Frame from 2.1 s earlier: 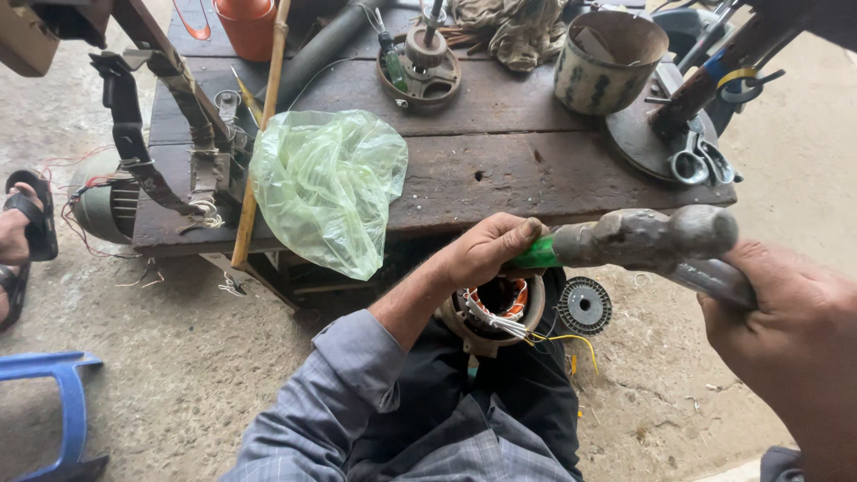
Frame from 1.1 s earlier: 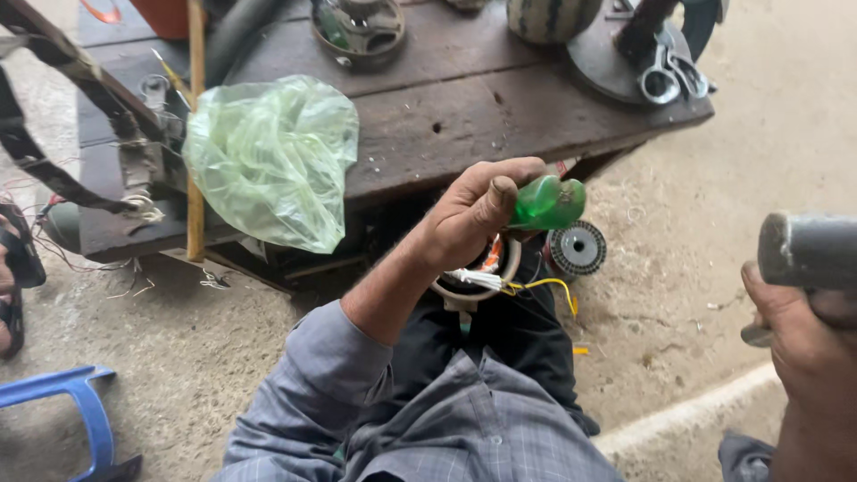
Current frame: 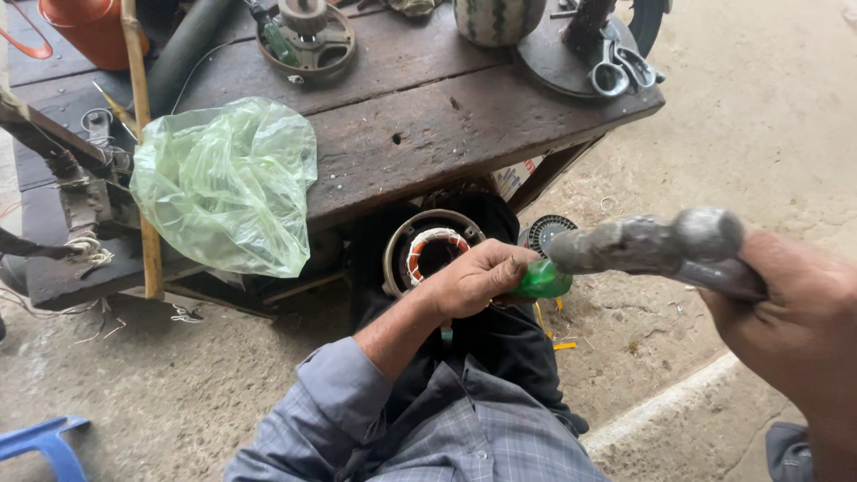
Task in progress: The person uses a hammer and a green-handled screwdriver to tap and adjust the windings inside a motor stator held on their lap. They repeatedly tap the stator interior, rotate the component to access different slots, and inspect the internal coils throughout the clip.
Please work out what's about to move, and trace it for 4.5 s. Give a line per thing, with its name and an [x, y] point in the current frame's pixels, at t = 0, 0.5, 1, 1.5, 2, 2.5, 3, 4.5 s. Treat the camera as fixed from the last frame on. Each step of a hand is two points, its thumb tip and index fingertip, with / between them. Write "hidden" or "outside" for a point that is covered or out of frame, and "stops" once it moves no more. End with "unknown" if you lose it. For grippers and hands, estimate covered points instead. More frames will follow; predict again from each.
metal ball-peen hammer: [669, 254] [696, 255] [741, 210] [551, 124] [523, 93] stops
large green-handled screwdriver: [536, 280] [557, 297] [469, 192] [412, 106] [337, 85] stops
motor stator in beige housing: [435, 258] [435, 258] [435, 258] [435, 258] [435, 258] [445, 254] [510, 232] [440, 109]
left hand: [516, 266]/[547, 289] [538, 279]/[554, 296] [415, 183]/[498, 219] [412, 111]/[411, 86] [430, 212]/[395, 165] [454, 311]/[400, 215] [499, 323]/[440, 208] [447, 157]/[393, 82]
right hand: [710, 263]/[721, 247] [727, 258]/[729, 240] [692, 253]/[705, 235] [559, 178]/[582, 146] [474, 218]/[484, 182] [462, 241]/[464, 202] [543, 228]/[562, 179] [478, 158]/[494, 114]

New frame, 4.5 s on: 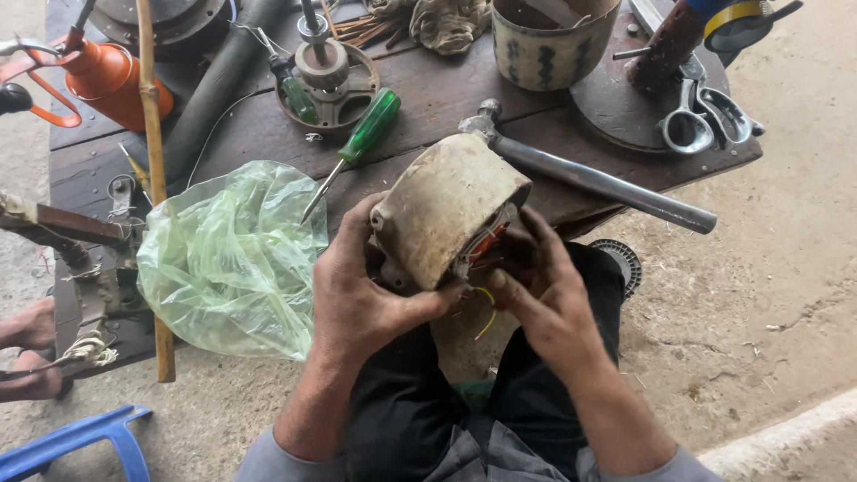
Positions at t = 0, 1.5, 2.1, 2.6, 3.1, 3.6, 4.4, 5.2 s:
motor stator in beige housing: [451, 214] [522, 225] [553, 231] [552, 252] [559, 238] [570, 238] [574, 236] [544, 223]
left hand: [454, 287]/[392, 193] [468, 318]/[406, 225] [505, 317]/[459, 235] [496, 323]/[406, 231] [505, 313]/[405, 219] [523, 305]/[434, 209] [519, 290]/[473, 226] [474, 295]/[468, 240]
right hand: [496, 275]/[523, 206] [562, 259]/[558, 257] [501, 281]/[571, 226] [529, 275]/[586, 224] [528, 305]/[572, 254] [545, 295]/[588, 243] [554, 285]/[578, 237] [593, 262]/[573, 248]

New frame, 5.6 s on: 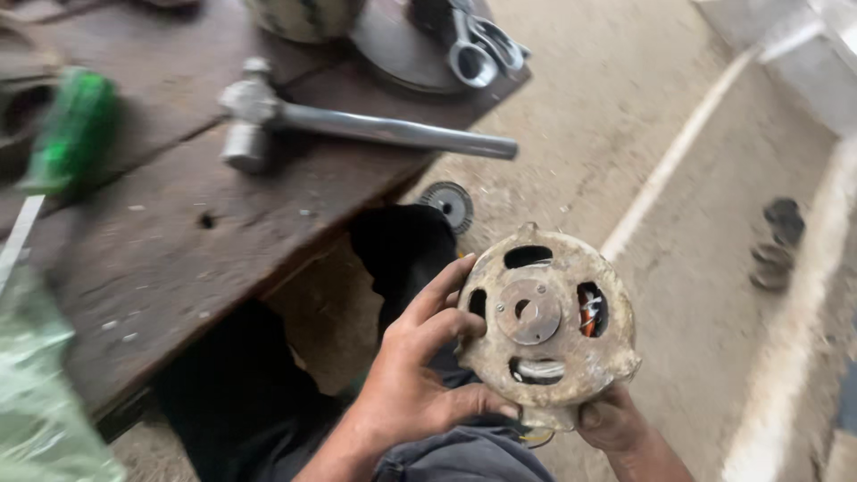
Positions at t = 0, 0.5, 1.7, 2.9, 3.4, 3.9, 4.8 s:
motor stator in beige housing: [546, 325] [595, 423] [594, 442] hidden hidden [513, 283] [224, 218]
left hand: [513, 409]/[483, 333] [546, 448]/[532, 370] [540, 435]/[531, 373] unknown
right hand: [592, 417]/[559, 354] outside outside unknown

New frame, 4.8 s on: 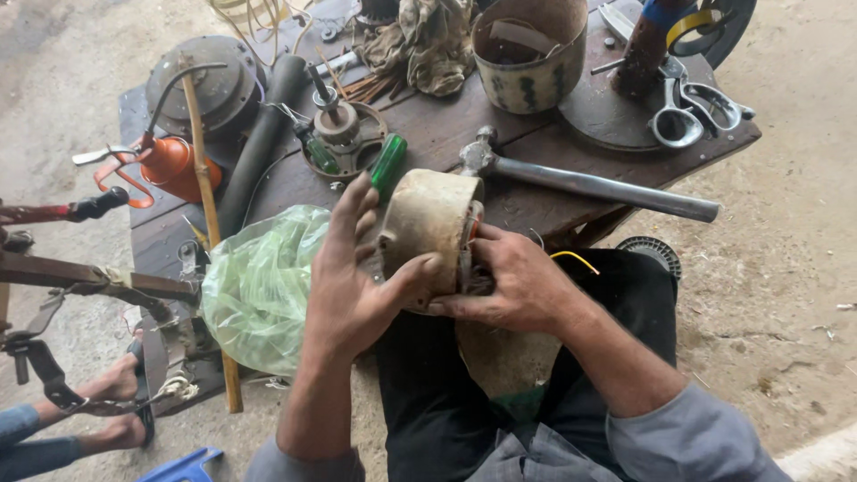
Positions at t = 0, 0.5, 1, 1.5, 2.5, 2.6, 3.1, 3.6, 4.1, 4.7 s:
metal ball-peen hammer: [562, 178] [562, 178] [562, 178] [562, 178] [545, 175] [539, 177] [578, 224] [825, 306] outside outside
large green-handled screwdriver: [383, 169] [383, 169] [383, 169] [383, 169] [392, 176] [394, 175] [460, 219] [680, 379] [688, 374] [679, 369]
motor stator in beige housing: [431, 241] [423, 229] [518, 318] [524, 340] [553, 349] stops
left hand: [431, 267]/[366, 185] [403, 206]/[369, 173] [460, 299]/[452, 256] [484, 315]/[489, 288] [417, 208]/[394, 182] [411, 182]/[380, 153] [451, 222]/[443, 198] [698, 389]/[676, 368] [707, 388]/[692, 357] [707, 383]/[686, 357]
right hand: [437, 316]/[438, 269] [473, 309]/[485, 236] [594, 312]/[553, 273] [588, 353]/[569, 314] [632, 222]/[645, 175] [630, 235]/[638, 205] [637, 338]/[640, 328] [770, 353]/[794, 364] outside outside

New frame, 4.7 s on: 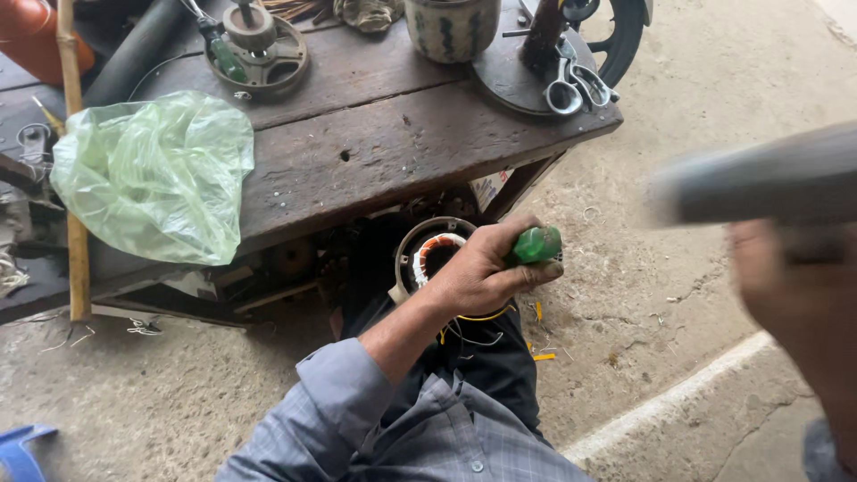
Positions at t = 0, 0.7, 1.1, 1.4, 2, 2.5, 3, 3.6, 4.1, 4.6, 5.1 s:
metal ball-peen hammer: [797, 194] [666, 213] [700, 214] [672, 199] [638, 196] [609, 183] [597, 184] [712, 183] [657, 219] [587, 176] [662, 137]
large green-handled screwdriver: [533, 246] [527, 255] [462, 202] [474, 212] [490, 221] [493, 203] [491, 199] [427, 232] [438, 243] [446, 229] [441, 230]
left hand: [556, 276]/[544, 259] [554, 283]/[549, 266] [511, 236]/[485, 226] [508, 241]/[478, 229] [510, 245]/[506, 234] [509, 229]/[499, 220] [510, 225]/[499, 216] [464, 259]/[439, 246] [477, 270]/[457, 260] [483, 254]/[466, 241] [482, 254]/[465, 241]
right hand: [724, 217]/[727, 202] [699, 232]/[700, 198] [668, 243]/[674, 223] [648, 232]/[651, 211] [644, 211]/[645, 183] [679, 182]/[680, 161] [673, 189]/[668, 175] [684, 209]/[689, 191] [649, 235]/[654, 218] [630, 183]/[626, 168] [609, 183]/[619, 178]

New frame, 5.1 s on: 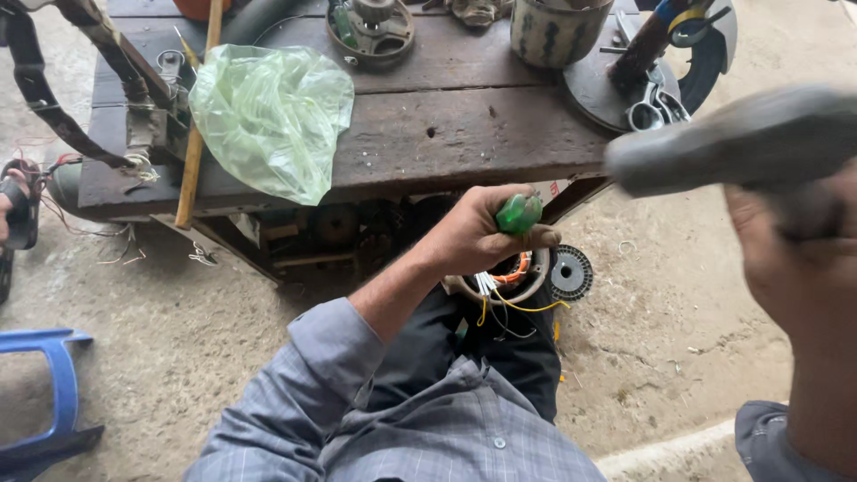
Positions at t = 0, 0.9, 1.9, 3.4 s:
metal ball-peen hammer: [770, 158] [763, 303] [805, 359] [751, 358]
large green-handled screwdriver: [517, 216] [558, 285] [539, 301] [542, 301]
left hand: [558, 242]/[540, 229] [589, 334]/[550, 310] [537, 343]/[530, 324] [543, 344]/[532, 328]
right hand: [700, 197]/[709, 194] [714, 313]/[724, 297] [746, 308]/[748, 288] [743, 343]/[750, 323]

